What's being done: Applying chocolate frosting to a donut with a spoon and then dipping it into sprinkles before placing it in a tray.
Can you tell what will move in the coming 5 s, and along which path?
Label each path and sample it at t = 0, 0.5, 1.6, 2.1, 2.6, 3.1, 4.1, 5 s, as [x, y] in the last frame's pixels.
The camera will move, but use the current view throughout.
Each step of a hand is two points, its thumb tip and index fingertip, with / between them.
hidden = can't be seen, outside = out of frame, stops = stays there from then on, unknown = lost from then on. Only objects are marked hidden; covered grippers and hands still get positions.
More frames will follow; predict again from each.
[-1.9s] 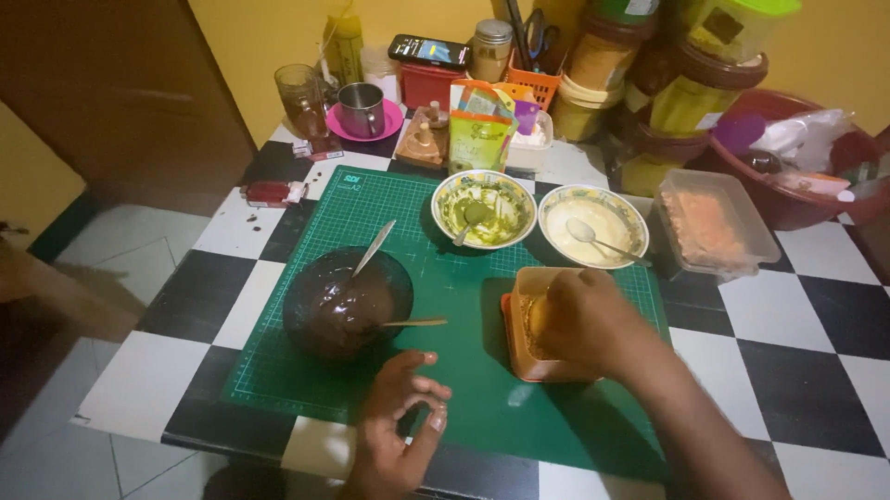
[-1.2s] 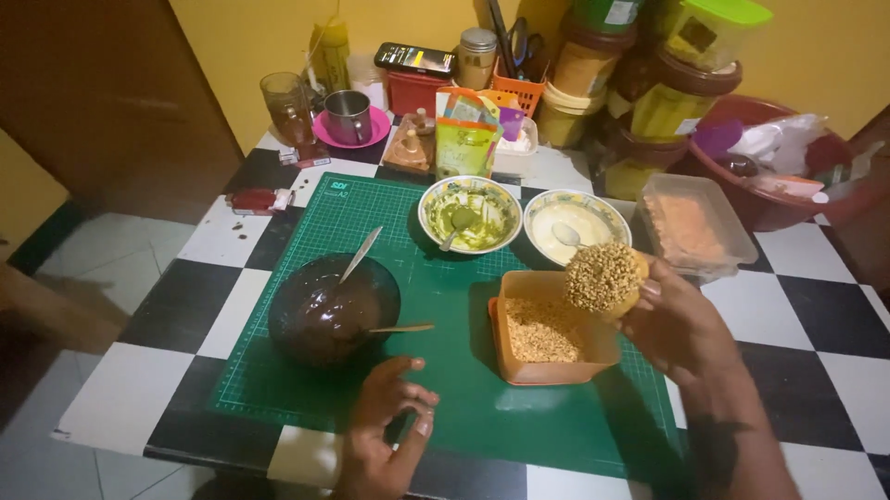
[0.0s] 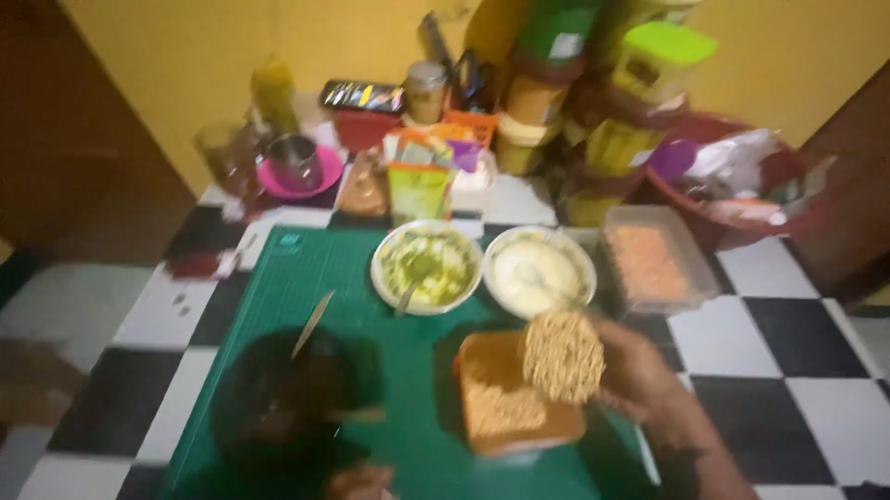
donut coated with nut sprinkles: [563, 357] [883, 388] hidden hidden hidden hidden hidden hidden
left hand: [375, 490]/[392, 481] outside/[797, 314] unknown
right hand: [584, 322]/[545, 321] [844, 340]/[798, 355] unknown

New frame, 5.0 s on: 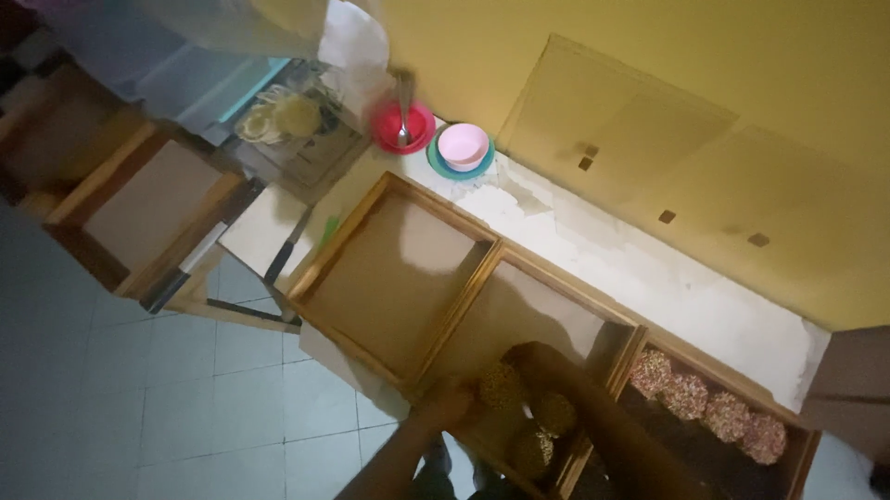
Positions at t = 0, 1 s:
donut coated with nut sprinkles: [502, 385] [500, 422]
right hand: [510, 361]/[511, 368] [509, 403]/[517, 409]

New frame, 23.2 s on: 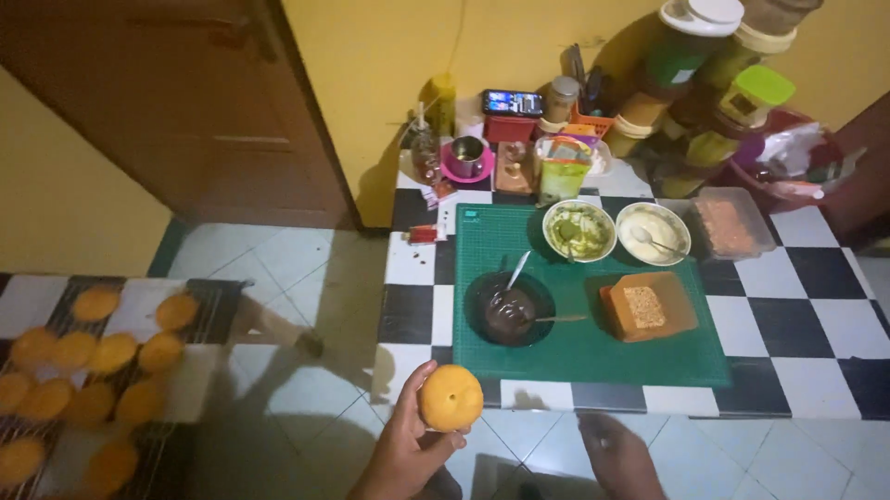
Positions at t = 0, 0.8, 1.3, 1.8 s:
plain golden donut: [451, 397] [469, 326] [503, 399] [513, 401]
gold-handled spoon: [548, 319] [533, 316] [551, 331] [557, 347]
left hand: [461, 437]/[434, 364] [490, 348]/[446, 316] [527, 412]/[476, 388] [540, 414]/[490, 386]
right hand: [586, 413]/[583, 403] [551, 297]/[542, 286] [566, 314]/[557, 302] [569, 346]/[567, 349]

